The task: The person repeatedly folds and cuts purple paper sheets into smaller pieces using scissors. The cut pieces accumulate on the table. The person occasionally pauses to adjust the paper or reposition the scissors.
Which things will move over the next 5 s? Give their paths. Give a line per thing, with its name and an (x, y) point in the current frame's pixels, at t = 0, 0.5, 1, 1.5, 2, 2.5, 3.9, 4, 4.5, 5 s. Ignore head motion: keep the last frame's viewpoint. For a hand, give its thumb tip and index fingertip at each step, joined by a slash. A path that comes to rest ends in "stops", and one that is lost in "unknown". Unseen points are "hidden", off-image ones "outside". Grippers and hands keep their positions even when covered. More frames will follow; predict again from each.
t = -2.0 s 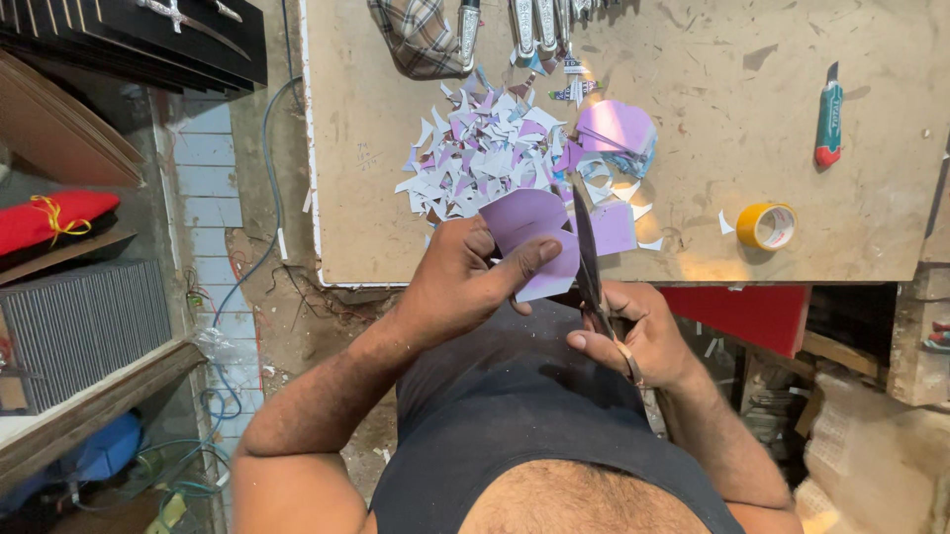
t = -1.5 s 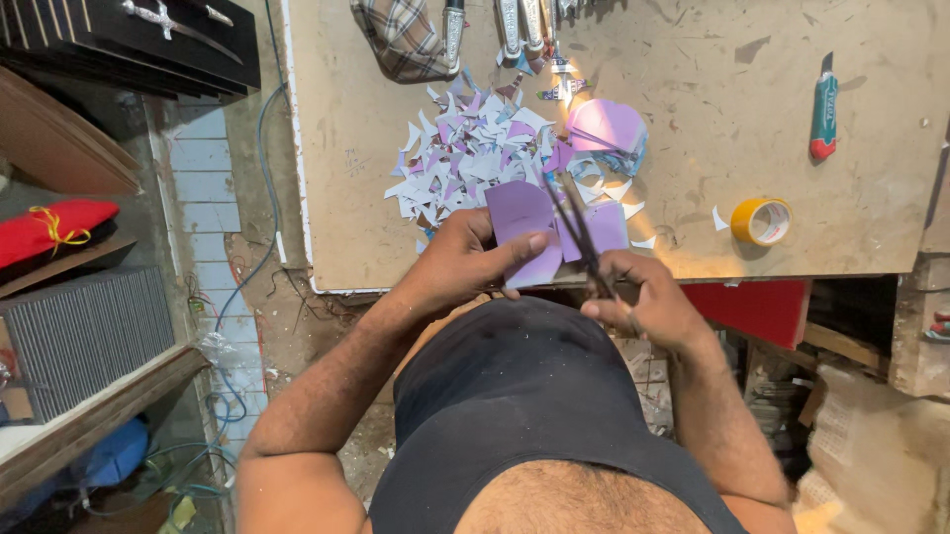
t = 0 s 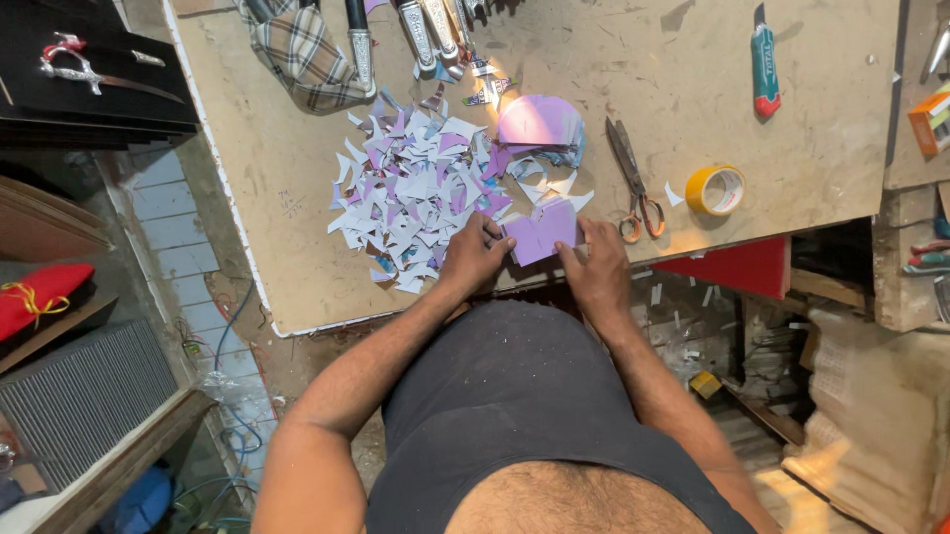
large metal scissors: (635, 187) (635, 187) (635, 187) (635, 187) (635, 187) (635, 187) (639, 211) (637, 227) (558, 337) (550, 341)
purple paper piece: hidden hidden hidden hidden hidden hidden (446, 248) (461, 261) (517, 325) (493, 347)
stack of purple and printed paper sheets: (542, 233) (538, 237) (543, 240) (536, 242) (545, 239) stops
left hand: (512, 242)/(493, 234) (515, 241)/(495, 232) (519, 241)/(499, 231) (519, 240)/(499, 229) (520, 243)/(496, 224) (528, 247)/(544, 222) (435, 237)/(447, 240) (453, 243)/(467, 249) (507, 311)/(524, 297) (490, 323)/(505, 317)
right hand: (559, 244)/(580, 217) (562, 245)/(577, 226) (561, 240)/(579, 224) (552, 248)/(566, 231) (572, 226)/(581, 208) (567, 245)/(568, 218) (627, 247)/(633, 238) (622, 252)/(617, 248) (534, 422)/(534, 356) (530, 391)/(526, 366)

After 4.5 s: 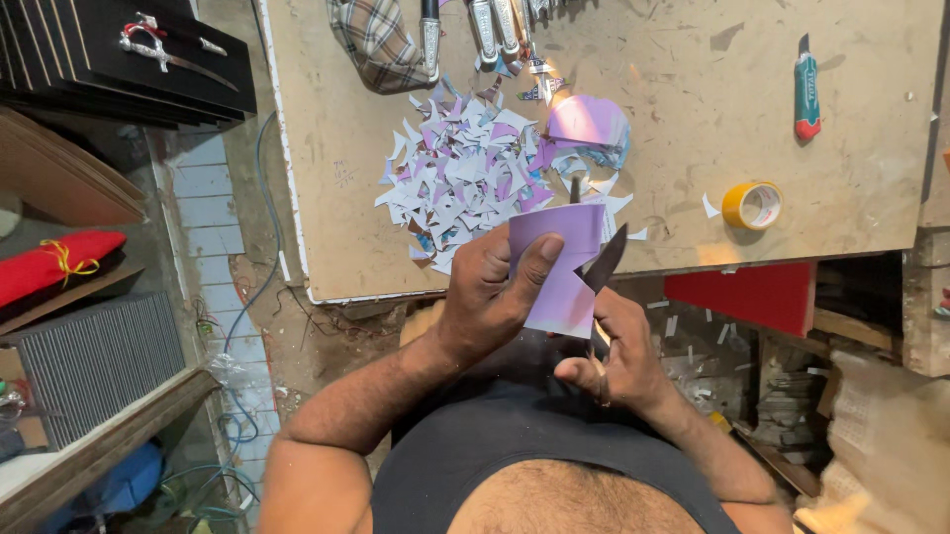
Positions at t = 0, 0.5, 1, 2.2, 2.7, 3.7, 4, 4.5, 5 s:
large metal scissors: (591, 297) (584, 300) (581, 301) (583, 265) (572, 282) (572, 279) (661, 192) (672, 188) (672, 188)
purple paper piece: (558, 268) (535, 286) (520, 311) (494, 240) (492, 237) (508, 248) (496, 210) (572, 180) (592, 119)
left hand: (552, 249)/(566, 245) (535, 259)/(547, 261) (525, 289)/(538, 301) (503, 241)/(520, 245) (504, 238)/(515, 217) (518, 255)/(527, 265) (506, 210)/(515, 216) (570, 186)/(584, 200) (541, 235)/(526, 229)
right hand: (563, 372)/(562, 321) (559, 345)/(555, 327) (567, 348)/(589, 340) (559, 344)/(554, 289) (534, 336)/(532, 294) (553, 326)/(584, 320) (626, 219)/(654, 238) (603, 201)/(601, 185) (613, 193)/(636, 171)

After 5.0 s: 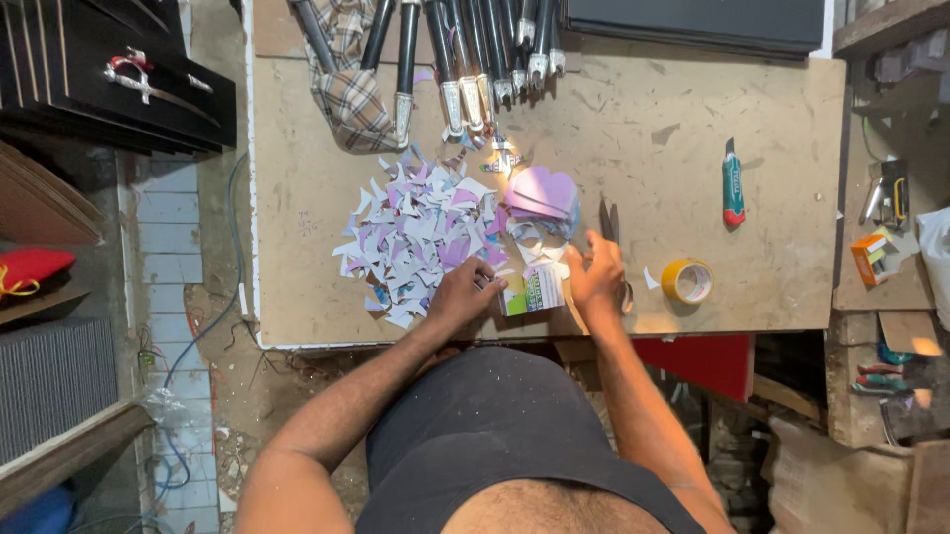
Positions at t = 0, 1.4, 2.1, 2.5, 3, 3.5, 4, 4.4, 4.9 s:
large metal scissors: (612, 237) (612, 237) (612, 237) (612, 237) (625, 249) (633, 256) (569, 350) (548, 347) (545, 344)
green and white printed paper piece: hidden hidden hidden (550, 267) (537, 291) (534, 325) (507, 352) (513, 353) (488, 381)
stack of purple and printed paper sheets: (531, 291) (538, 278) (529, 296) (543, 271) stops
left hand: (502, 285)/(488, 278) (512, 276)/(498, 253) (508, 295)/(522, 275) (557, 265)/(559, 247) (529, 280)/(535, 261) (530, 308)/(539, 290) (499, 331)/(515, 315) (511, 333)/(516, 321) (499, 351)/(515, 347)
right hand: (569, 250)/(589, 231) (555, 279)/(559, 270) (544, 296)/(539, 281) (563, 282)/(570, 262) (610, 282)/(626, 273) (625, 291)/(630, 288) (587, 432)/(553, 371) (538, 432)/(522, 361) (541, 408)/(550, 380)

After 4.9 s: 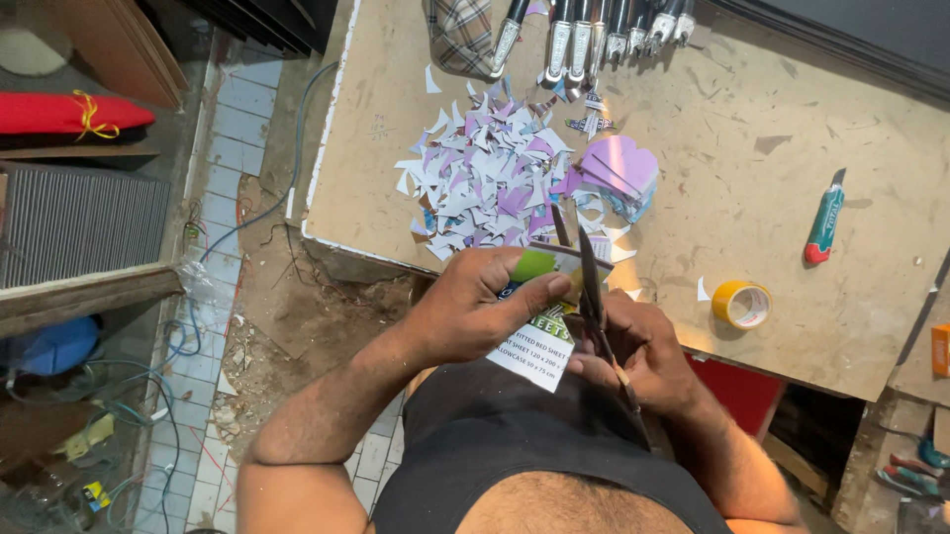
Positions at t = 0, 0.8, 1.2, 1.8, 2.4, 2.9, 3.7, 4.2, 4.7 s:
large metal scissors: (594, 309) (620, 271) (613, 282) (585, 315) (587, 312) (587, 306) (680, 261) stops
green and white printed paper piece: (537, 316) (536, 295) (524, 278) (534, 261) (532, 265) (537, 264) (591, 215) (614, 170) (614, 170)
stack of purple and printed paper sheets: (594, 248) (594, 248) (594, 248) (594, 248) (594, 248) (594, 248) (594, 248) (574, 251) (578, 254)
left hand: (559, 287)/(572, 292) (535, 277)/(553, 270) (540, 281)/(547, 263) (557, 259)/(564, 252) (561, 267)/(568, 257) (554, 273)/(565, 269) (596, 224)/(610, 230) (545, 256)/(530, 238) (544, 260)/(532, 242)
right hand: (574, 367)/(588, 345) (570, 329)/(573, 310) (584, 336)/(579, 311) (556, 380)/(566, 321) (564, 364)/(579, 344) (571, 352)/(598, 340) (619, 252)/(619, 228) (614, 251)/(632, 238) (594, 276)/(617, 257)

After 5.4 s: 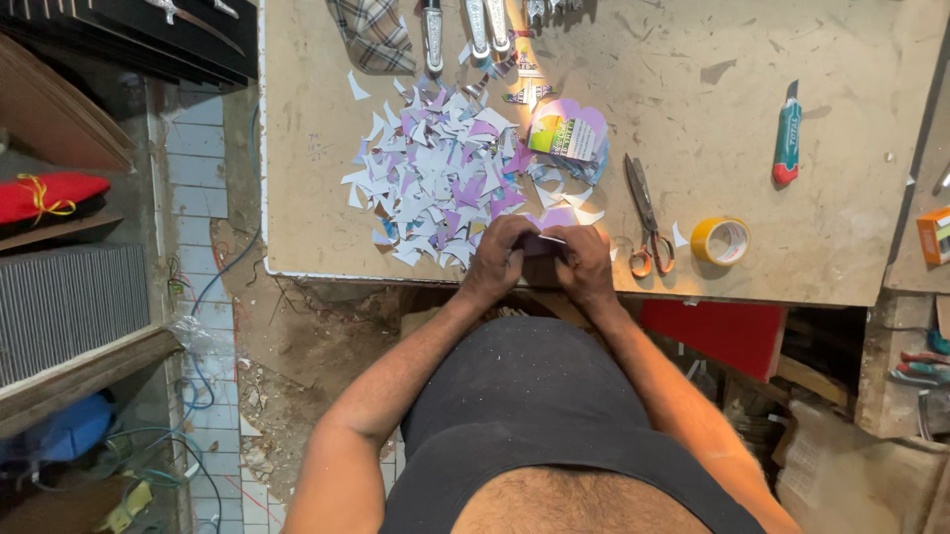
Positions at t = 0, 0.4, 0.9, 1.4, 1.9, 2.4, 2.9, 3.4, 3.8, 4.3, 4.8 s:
large metal scissors: (647, 221) (647, 221) (647, 221) (658, 232) (636, 255) (574, 303) (549, 316) (518, 282) (500, 255) (532, 239) (540, 254)
green and white printed paper piece: hidden hidden (579, 216) (500, 247) (529, 264) (546, 307) (500, 326) (475, 319) (446, 296) (454, 284) (465, 290)
stack of purple and printed paper sheets: (542, 243) (546, 240) (542, 253) (536, 270) stops
left hand: (517, 249)/(532, 228) (531, 251)/(540, 234) (569, 212)/(578, 206) (497, 229)/(508, 223) (523, 242)/(539, 237) (539, 280)/(546, 267) (502, 297)/(509, 286) (480, 297)/(496, 294) (436, 271)/(462, 273) (422, 271)/(456, 264) (465, 315)/(484, 288)
right hand: (555, 253)/(548, 232) (561, 256)/(551, 233) (566, 248)/(578, 230) (652, 272)/(665, 263) (601, 308)/(603, 306) (538, 374)/(536, 318) (544, 363)/(531, 334) (529, 344)/(538, 337) (497, 292)/(506, 310) (484, 307)/(486, 291) (500, 322)/(503, 301)

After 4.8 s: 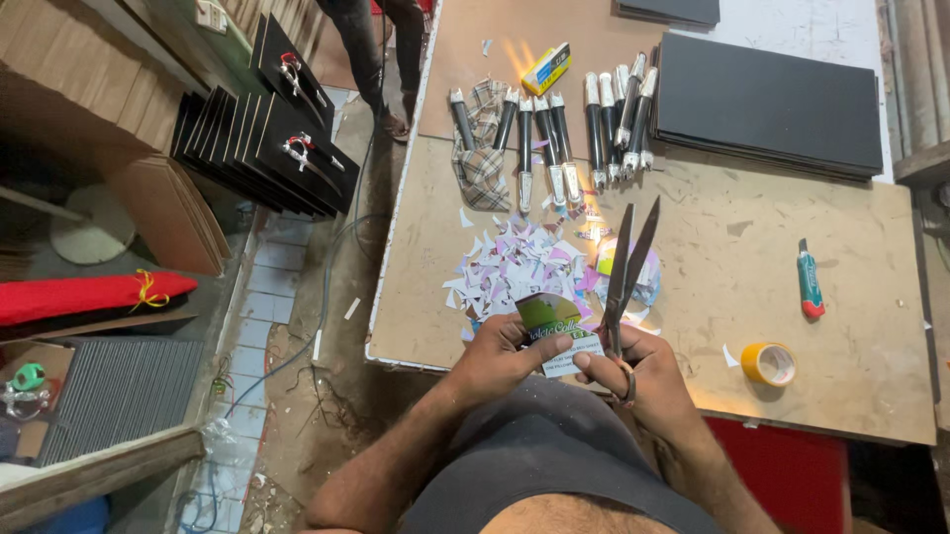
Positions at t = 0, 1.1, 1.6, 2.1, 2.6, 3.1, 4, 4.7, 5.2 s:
large metal scissors: (613, 311) (589, 359) (592, 361) (590, 354) (690, 340) stops
green and white printed paper piece: (558, 332) (540, 310) (539, 320) (552, 323) (541, 316) (626, 265) (624, 257) stops
left hand: (564, 343)/(574, 328) (550, 313)/(553, 289) (551, 324)/(560, 309) (561, 333)/(565, 333) (537, 313)/(539, 324) (609, 307)/(602, 285) (577, 344)/(563, 344) (581, 342)/(567, 340) (591, 348)/(596, 321)
right hand: (585, 361)/(583, 351) (568, 398)/(587, 404) (587, 408)/(612, 413) (585, 391)/(601, 390) (670, 368)/(693, 375) (651, 280)/(653, 267) (614, 344)/(637, 326) (615, 344)/(628, 329) (610, 350)/(621, 329)

